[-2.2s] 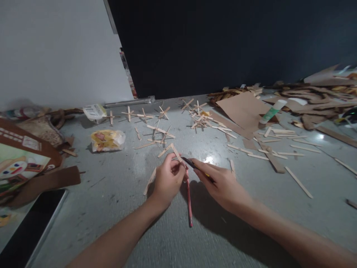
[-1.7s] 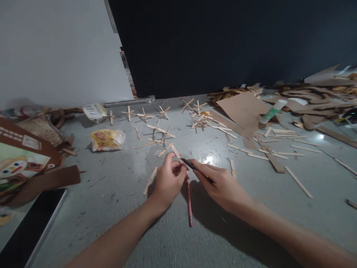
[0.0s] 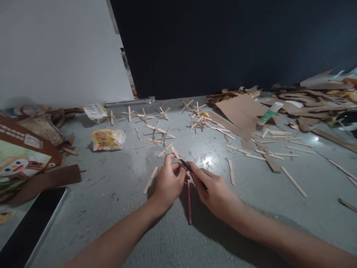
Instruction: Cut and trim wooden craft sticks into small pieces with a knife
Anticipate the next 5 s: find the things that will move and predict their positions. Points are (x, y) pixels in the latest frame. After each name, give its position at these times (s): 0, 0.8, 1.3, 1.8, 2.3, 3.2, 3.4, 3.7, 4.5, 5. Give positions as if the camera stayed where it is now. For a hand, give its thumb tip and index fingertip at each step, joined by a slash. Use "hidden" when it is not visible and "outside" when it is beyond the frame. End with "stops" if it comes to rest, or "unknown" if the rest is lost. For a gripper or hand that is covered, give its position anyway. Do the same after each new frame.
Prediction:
yellow and black utility knife: (197, 176) (196, 173) (198, 174) (198, 175) (196, 174) (204, 179) (204, 178) (203, 178) (207, 165) (212, 163)
short wooden craft stick: (177, 156) (176, 154) (179, 157) (179, 157) (178, 156) (177, 154) (176, 154) (177, 154) (194, 162) (192, 161)
left hand: (185, 165)/(180, 160) (185, 164)/(180, 160) (185, 166)/(182, 163) (186, 167)/(182, 163) (186, 166)/(182, 163) (186, 165)/(181, 159) (186, 165)/(180, 159) (186, 164)/(180, 158) (196, 177)/(196, 171) (197, 174)/(194, 168)
right hand: (195, 177)/(183, 164) (195, 175)/(184, 163) (195, 176)/(185, 164) (194, 176)/(185, 165) (196, 177)/(184, 168) (191, 169)/(187, 174) (193, 169)/(192, 173) (193, 169)/(193, 173) (190, 167)/(197, 171) (197, 163)/(197, 164)

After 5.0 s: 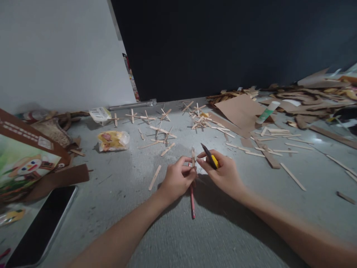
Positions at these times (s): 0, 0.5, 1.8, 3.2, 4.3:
yellow and black utility knife: (213, 159) (207, 164) (217, 154) (204, 164) (205, 168)
short wooden craft stick: (194, 158) (194, 158) (199, 159) (186, 150) (189, 153)
left hand: (199, 170)/(196, 165) (198, 172)/(197, 166) (194, 167)/(198, 170) (185, 158)/(190, 165) (187, 165)/(188, 173)
right hand: (199, 159)/(199, 161) (196, 162)/(195, 163) (202, 153)/(210, 164) (204, 166)/(191, 152) (201, 168)/(190, 158)

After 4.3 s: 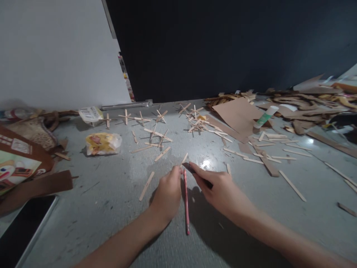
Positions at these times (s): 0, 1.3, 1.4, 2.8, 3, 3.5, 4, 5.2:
yellow and black utility knife: (201, 176) (201, 174) (204, 174) (210, 164) (210, 163) (211, 163) (210, 160) (196, 175)
short wooden craft stick: (184, 160) (168, 156) (167, 153) (193, 167) (194, 167) (193, 167) (192, 165) (179, 161)
left hand: (182, 173)/(183, 182) (169, 161)/(175, 168) (168, 157)/(173, 165) (189, 172)/(194, 181) (190, 173)/(195, 182) (189, 168)/(188, 176) (185, 168)/(186, 173) (173, 165)/(175, 168)
right hand: (197, 177)/(185, 165) (194, 177)/(185, 164) (198, 177)/(189, 162) (197, 163)/(200, 170) (198, 163)/(202, 170) (198, 161)/(204, 171) (199, 159)/(207, 169) (194, 175)/(185, 165)

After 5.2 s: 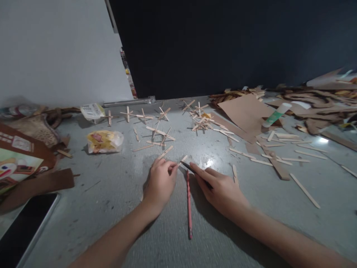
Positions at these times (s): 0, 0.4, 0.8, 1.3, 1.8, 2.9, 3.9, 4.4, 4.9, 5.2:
yellow and black utility knife: (199, 176) (199, 177) (198, 179) (207, 163) (214, 156) (209, 181) (200, 180) stops
short wooden craft stick: (182, 161) (181, 161) (183, 162) (184, 168) (188, 170) (179, 179) stops
pink pencil: (189, 203) (189, 203) (189, 203) (189, 203) (189, 203) (198, 191) (210, 166) stops
left hand: (175, 165)/(178, 168) (175, 165)/(178, 169) (177, 166)/(176, 172) (169, 165)/(180, 166) (175, 181)/(189, 173) (180, 190)/(181, 169) (180, 189)/(187, 173) stops
right hand: (198, 176)/(188, 165) (198, 178)/(187, 166) (198, 179)/(187, 167) (206, 168)/(199, 160) (210, 159)/(206, 155) (204, 184)/(204, 184) (201, 183)/(193, 178) (202, 183)/(191, 175) (204, 184)/(194, 178) (204, 183)/(193, 178)

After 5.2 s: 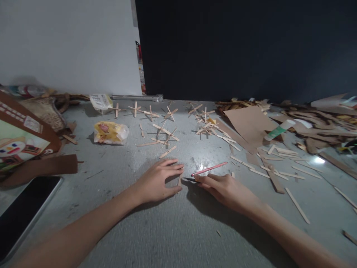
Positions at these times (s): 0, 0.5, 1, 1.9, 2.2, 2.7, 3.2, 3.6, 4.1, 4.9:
yellow and black utility knife: (200, 182) (200, 183) (195, 178) (193, 179) (193, 178) (196, 178) (195, 179) (195, 180) stops
left hand: (180, 188)/(188, 173) (180, 188)/(187, 174) (181, 188)/(188, 176) (180, 186)/(184, 166) (180, 186)/(184, 167) (180, 186)/(186, 173) stops
right hand: (203, 185)/(193, 178) (204, 186)/(192, 179) (206, 180)/(193, 177) (204, 182)/(192, 178) (201, 180)/(191, 175) (195, 182)/(201, 182) (195, 182)/(201, 183) (195, 183)/(200, 184) (195, 184)/(201, 186) (194, 184)/(198, 186)

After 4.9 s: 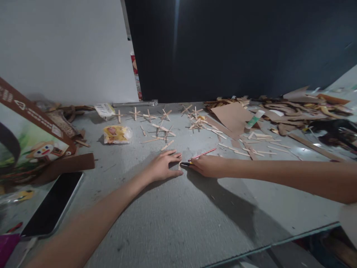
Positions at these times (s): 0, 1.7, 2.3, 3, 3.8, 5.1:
short wooden craft stick: (180, 165) (180, 164) (180, 160) (180, 154) (182, 151) (183, 154)
left hand: (181, 174)/(184, 161) (181, 172)/(183, 160) (182, 172)/(180, 155) (184, 161)/(182, 167) (184, 158)/(182, 168) (186, 161)/(182, 174)
right hand: (191, 167)/(195, 169) (189, 166)/(188, 163) (190, 167)/(194, 168) (193, 161)/(191, 162) (193, 160)/(186, 161) (192, 160)/(184, 162)

